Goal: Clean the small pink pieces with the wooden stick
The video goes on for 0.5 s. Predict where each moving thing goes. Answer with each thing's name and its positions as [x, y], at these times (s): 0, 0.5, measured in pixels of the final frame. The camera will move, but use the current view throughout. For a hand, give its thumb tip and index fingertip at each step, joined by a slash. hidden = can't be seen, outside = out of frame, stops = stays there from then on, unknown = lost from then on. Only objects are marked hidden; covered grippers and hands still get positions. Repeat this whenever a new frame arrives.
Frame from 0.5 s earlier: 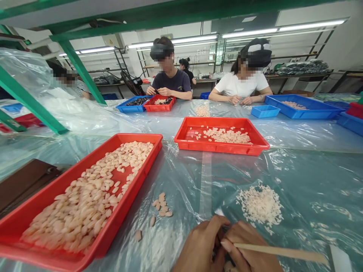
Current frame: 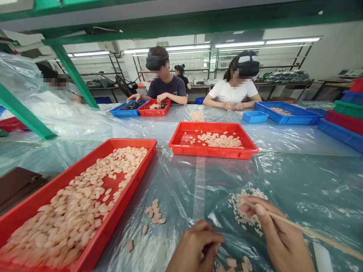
wooden stick: [308, 231] [288, 226]
left hand: [216, 246]/[230, 247] [224, 241]/[222, 236]
right hand: [258, 206]/[245, 201] [267, 191]/[257, 184]

